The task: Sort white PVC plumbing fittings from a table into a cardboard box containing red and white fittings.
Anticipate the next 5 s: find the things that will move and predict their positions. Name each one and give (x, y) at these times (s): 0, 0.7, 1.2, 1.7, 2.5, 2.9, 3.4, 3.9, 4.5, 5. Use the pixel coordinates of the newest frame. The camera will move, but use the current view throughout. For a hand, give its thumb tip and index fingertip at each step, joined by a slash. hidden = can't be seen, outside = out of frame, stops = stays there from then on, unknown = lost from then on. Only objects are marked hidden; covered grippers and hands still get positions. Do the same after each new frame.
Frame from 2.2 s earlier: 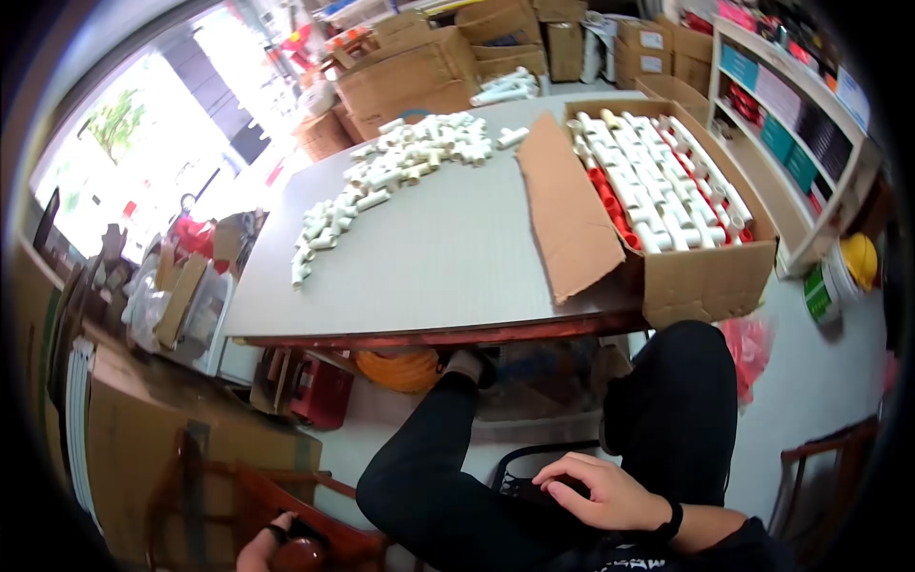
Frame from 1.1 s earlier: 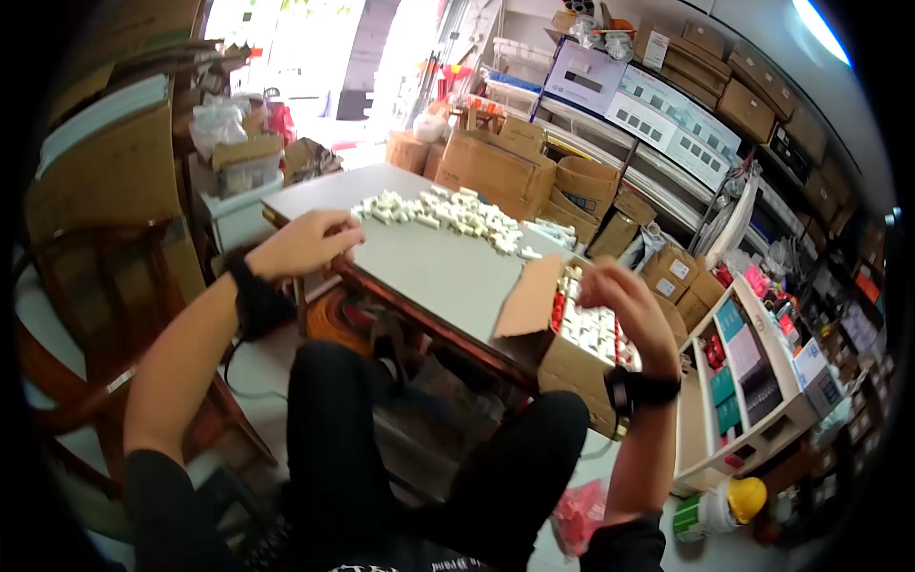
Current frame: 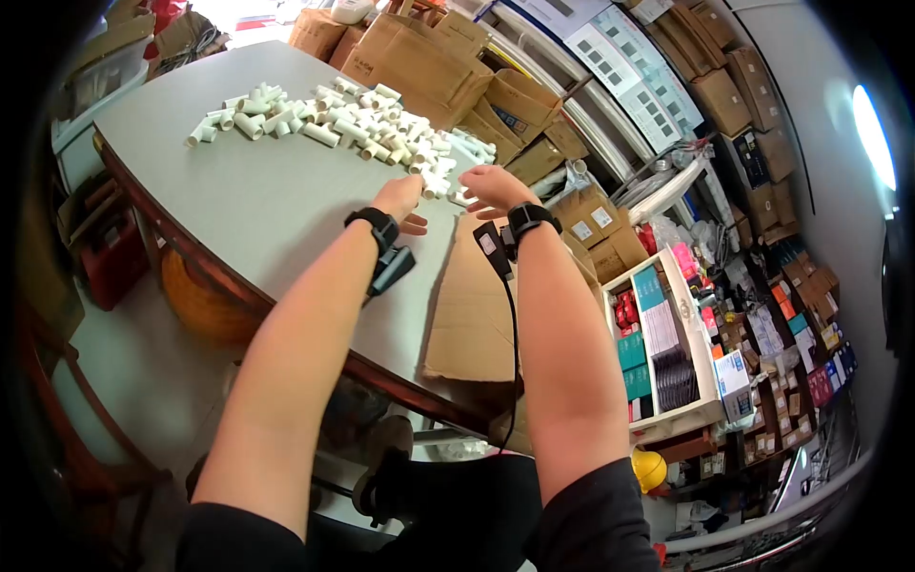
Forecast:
white PVC tee fitting: hidden (435, 189) (436, 184) (467, 168) (471, 301) (459, 300) (635, 278) (604, 278) (583, 290) (589, 290)
left hand: (424, 183)/(416, 194) (436, 164)/(425, 178) (443, 168)/(432, 178) (459, 168)/(448, 144) (493, 297)/(462, 263) (466, 292)/(442, 272) (440, 313)/(430, 292) (395, 309)/(391, 307) (383, 306)/(379, 313) (396, 305)/(390, 312)
right hand: (462, 180)/(461, 187) (441, 178)/(437, 187) (441, 180)/(437, 192) (500, 190)/(487, 181) (467, 341)/(472, 290) (475, 331)/(464, 311) (636, 304)/(631, 283) (608, 290)/(608, 289) (594, 290)/(592, 285) (598, 291)/(597, 286)

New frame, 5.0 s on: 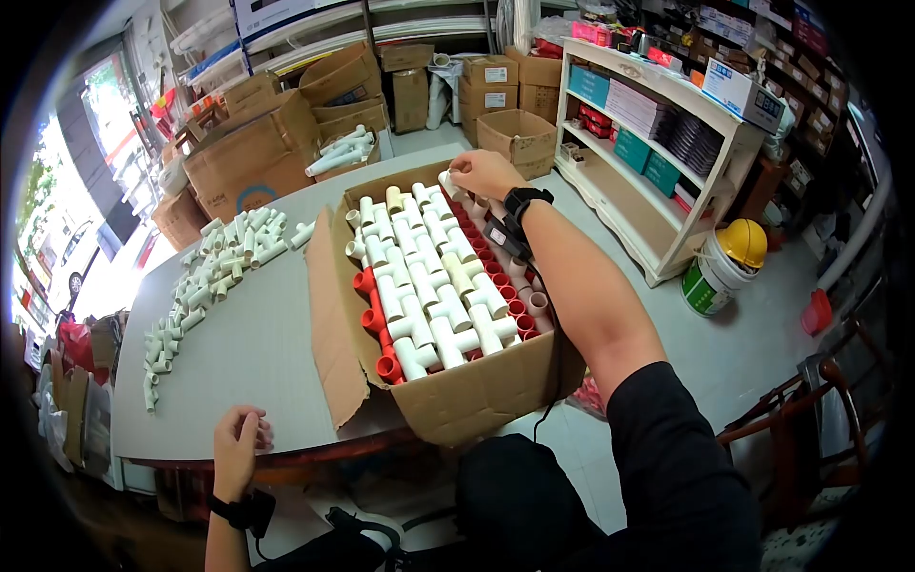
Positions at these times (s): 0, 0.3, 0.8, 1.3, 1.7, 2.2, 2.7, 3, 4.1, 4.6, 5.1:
left hand: (253, 415)/(262, 418) (247, 421)/(256, 425) (245, 429)/(254, 432) (248, 431)/(258, 434) (250, 431)/(259, 434) (249, 433)/(258, 436) (251, 433)/(261, 436) (252, 433)/(261, 436) (254, 429)/(262, 433) (254, 430)/(262, 436) (211, 392)/(222, 395)
right hand: (457, 175)/(457, 169) (471, 184)/(468, 179) (466, 188)/(467, 183) (463, 190)/(463, 182) (464, 189)/(464, 181) (467, 183)/(461, 174) (462, 190)/(460, 177) (457, 180)/(450, 177) (465, 175)/(449, 173) (466, 174)/(450, 174) (474, 150)/(465, 147)

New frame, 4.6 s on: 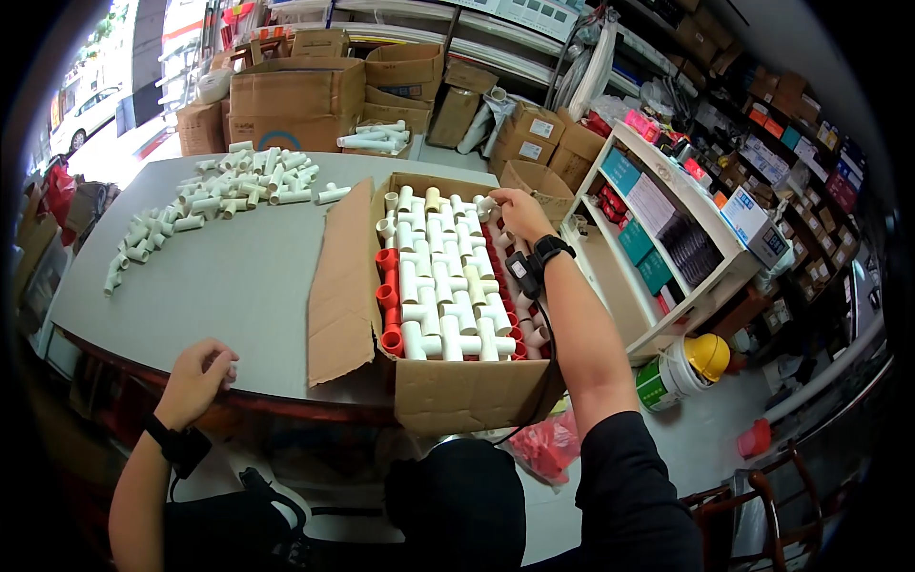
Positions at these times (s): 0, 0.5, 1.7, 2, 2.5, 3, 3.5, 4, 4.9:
cream PVC tee fitting: hidden hidden hidden (235, 201) (401, 166) (448, 183) (499, 176) (511, 213) (508, 220)
left hand: (228, 355)/(232, 364) (201, 297)/(210, 306) (234, 212)/(229, 214) (239, 198)/(229, 202) (401, 165)/(398, 148) (455, 191)/(460, 162) (428, 181)/(424, 163) (369, 180)/(369, 177) (363, 195)/(364, 196)
right hand: (508, 205)/(493, 199) (522, 189)/(514, 183) (526, 191)/(516, 187) (527, 191)/(518, 187) (493, 178)/(484, 172) (464, 183)/(453, 176) (501, 175)/(504, 165) (511, 208)/(521, 203) (506, 208)/(518, 206)

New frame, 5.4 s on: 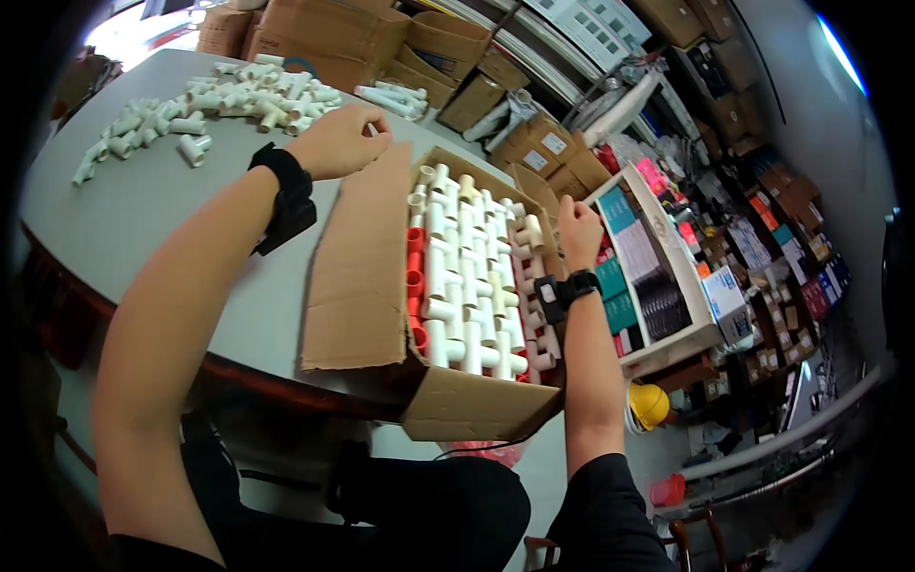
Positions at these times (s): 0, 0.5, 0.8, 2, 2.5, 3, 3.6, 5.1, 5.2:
white PVC tee fitting: (194, 149) (194, 149) (194, 148) (190, 148) (180, 120) (193, 126) (286, 103) (543, 259) (540, 261)
left hand: (387, 138)/(381, 140) (264, 125)/(261, 134) (197, 145)/(197, 153) (182, 124)/(182, 136) (178, 98)/(179, 98) (170, 112)/(175, 103) (270, 95)/(268, 105) (445, 209)/(431, 208) (442, 207)/(429, 203)
right hand: (569, 196)/(569, 215) (587, 141)/(587, 171) (478, 3)/(481, 49) (194, 158)/(214, 150) (208, 130)/(215, 132) (227, 127)/(216, 139) (264, 151)/(271, 169) (541, 261)/(552, 258) (539, 262)/(550, 258)

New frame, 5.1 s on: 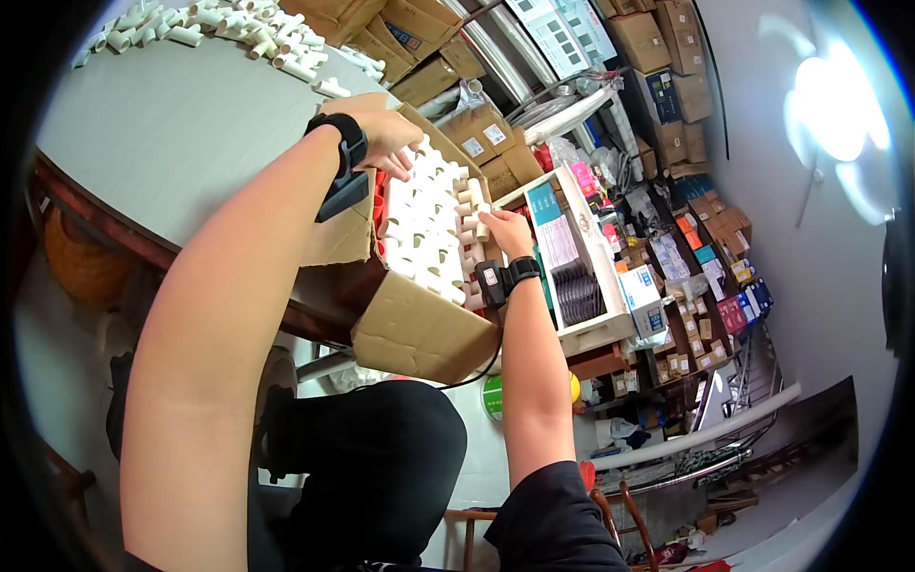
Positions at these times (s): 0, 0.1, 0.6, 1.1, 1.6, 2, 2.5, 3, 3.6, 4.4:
white PVC tee fitting: (483, 216) (481, 217) (478, 217) (477, 217) (478, 215) (478, 214) (477, 215) (476, 218) (478, 227) (481, 237)
left hand: (421, 143)/(406, 144) (420, 142)/(404, 139) (421, 145)/(410, 152) (421, 142)/(410, 152) (418, 145)/(406, 155) (419, 141)/(409, 150) (416, 146)/(404, 155) (416, 146)/(405, 158) (419, 124)/(417, 140) (263, 82)/(257, 88)
right hand: (482, 216)/(491, 217) (481, 217)/(489, 217) (479, 220)/(487, 218) (478, 218)/(490, 217) (479, 216)/(490, 217) (478, 216)/(488, 217) (479, 214)/(490, 216) (486, 213)/(493, 219) (523, 192)/(514, 207) outside/(287, 0)

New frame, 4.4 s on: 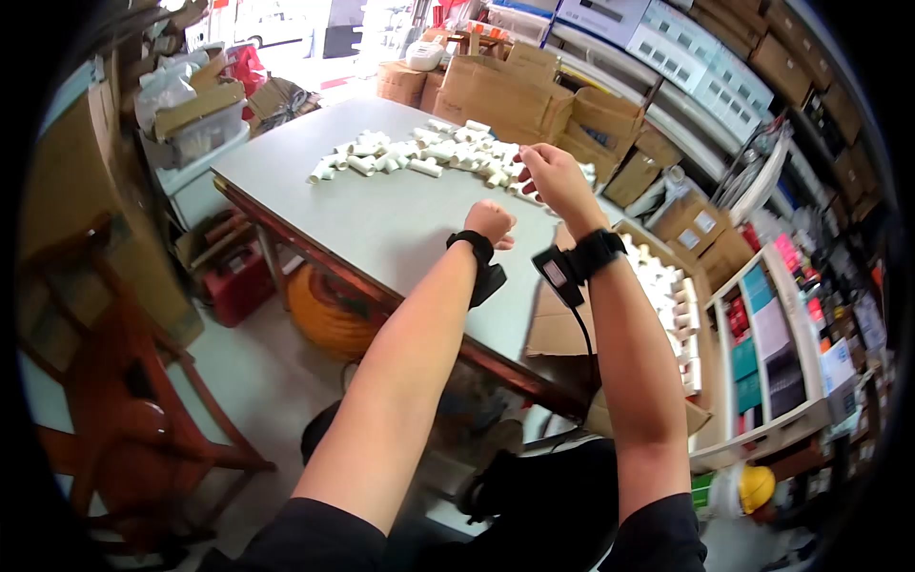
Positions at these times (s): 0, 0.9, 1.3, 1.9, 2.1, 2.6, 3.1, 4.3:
white PVC tee fitting: hidden hidden hidden hidden hidden hidden (436, 185) (517, 211)
left hand: (513, 217)/(508, 220) (405, 168)/(396, 175) (430, 145)/(414, 149) (443, 146)/(429, 156) (445, 148)/(431, 156) (427, 152)/(422, 157) (442, 153)/(429, 158) (528, 221)/(513, 213)
right hand: (528, 153)/(520, 164) (460, 168)/(451, 174) (460, 165)/(447, 170) (445, 158)/(448, 162) (443, 158)/(436, 162) (449, 168)/(441, 169) (451, 159)/(446, 165) (532, 225)/(524, 196)

